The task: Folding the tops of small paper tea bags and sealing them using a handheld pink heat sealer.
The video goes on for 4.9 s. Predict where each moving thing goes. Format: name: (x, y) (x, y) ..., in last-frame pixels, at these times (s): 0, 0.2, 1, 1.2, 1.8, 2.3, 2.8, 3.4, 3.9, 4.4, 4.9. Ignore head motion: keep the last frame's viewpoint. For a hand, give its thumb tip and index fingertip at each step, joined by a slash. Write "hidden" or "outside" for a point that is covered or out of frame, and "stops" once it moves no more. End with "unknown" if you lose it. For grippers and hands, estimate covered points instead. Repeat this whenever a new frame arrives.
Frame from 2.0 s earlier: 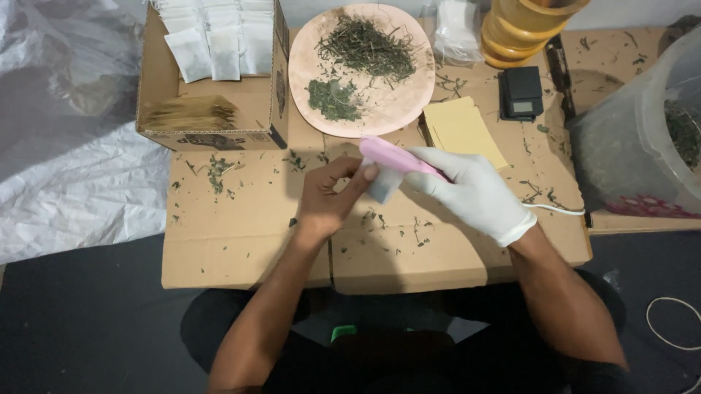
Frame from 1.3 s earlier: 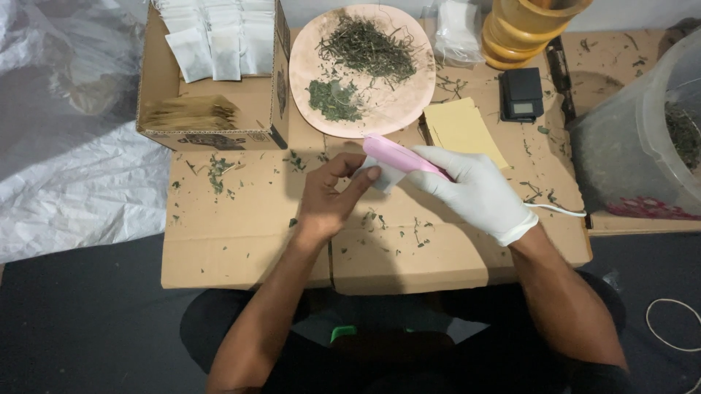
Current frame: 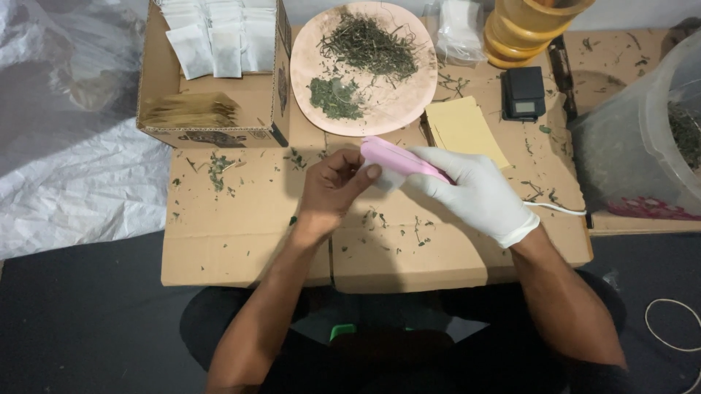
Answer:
pink handheld heat sealer: (402, 161) (401, 161) (405, 158) (408, 155) (407, 158) (406, 158) (416, 153) (418, 152) (411, 155) (407, 159) (399, 164)
left hand: (380, 167)/(378, 165) (376, 164)/(383, 161) (381, 169)/(383, 161) (385, 175)/(380, 162) (390, 188)/(384, 164) (389, 185)/(386, 168) (392, 191)/(384, 151) (388, 183)/(391, 160) (378, 170)/(388, 162) (385, 176)/(391, 164) (387, 177)/(390, 172)
right hand: (409, 182)/(404, 152) (409, 181)/(404, 152) (414, 177)/(408, 147) (415, 173)/(409, 144) (414, 177)/(408, 147) (413, 180)/(406, 148) (422, 170)/(415, 140) (423, 168)/(416, 139) (421, 175)/(413, 143) (415, 179)/(409, 145) (415, 178)/(409, 148)

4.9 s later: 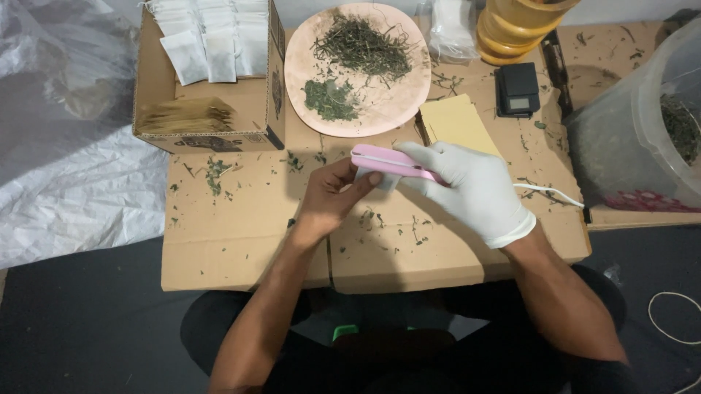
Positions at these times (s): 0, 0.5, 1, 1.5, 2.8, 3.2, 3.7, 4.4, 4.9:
pink handheld heat sealer: (394, 163) (393, 164) (389, 168) (386, 174) (388, 179) (389, 174) (395, 167) stops
left hand: (382, 176)/(385, 171) (382, 176)/(385, 170) (382, 183)/(367, 137) (378, 191)/(373, 156) (374, 188)/(371, 160) (376, 188)/(381, 168) (379, 178)/(382, 169) stops
right hand: (411, 176)/(404, 147) (410, 178)/(404, 149) (404, 183)/(395, 159) (400, 186)/(392, 163) (398, 193)/(388, 167) (395, 199)/(390, 165) (399, 185)/(389, 168) (403, 180)/(386, 162) (404, 183)/(389, 169)

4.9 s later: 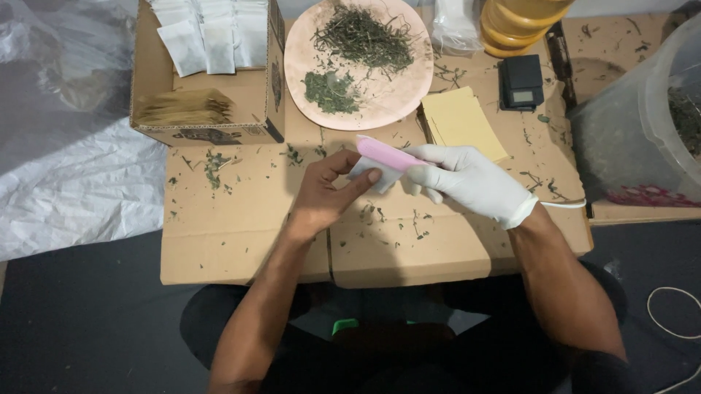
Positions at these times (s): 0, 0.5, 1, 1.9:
pink handheld heat sealer: (398, 160) (410, 153) (535, 124) (527, 150)
white paper tea bag: (373, 173) (372, 164) (363, 145) (354, 139)
left hand: (380, 172)/(380, 166) (379, 166)/(377, 164) (360, 153)/(361, 149) (350, 148)/(350, 142)
right hand: (405, 176)/(390, 162) (410, 176)/(397, 143) (531, 146)/(543, 125) (518, 168)/(543, 161)

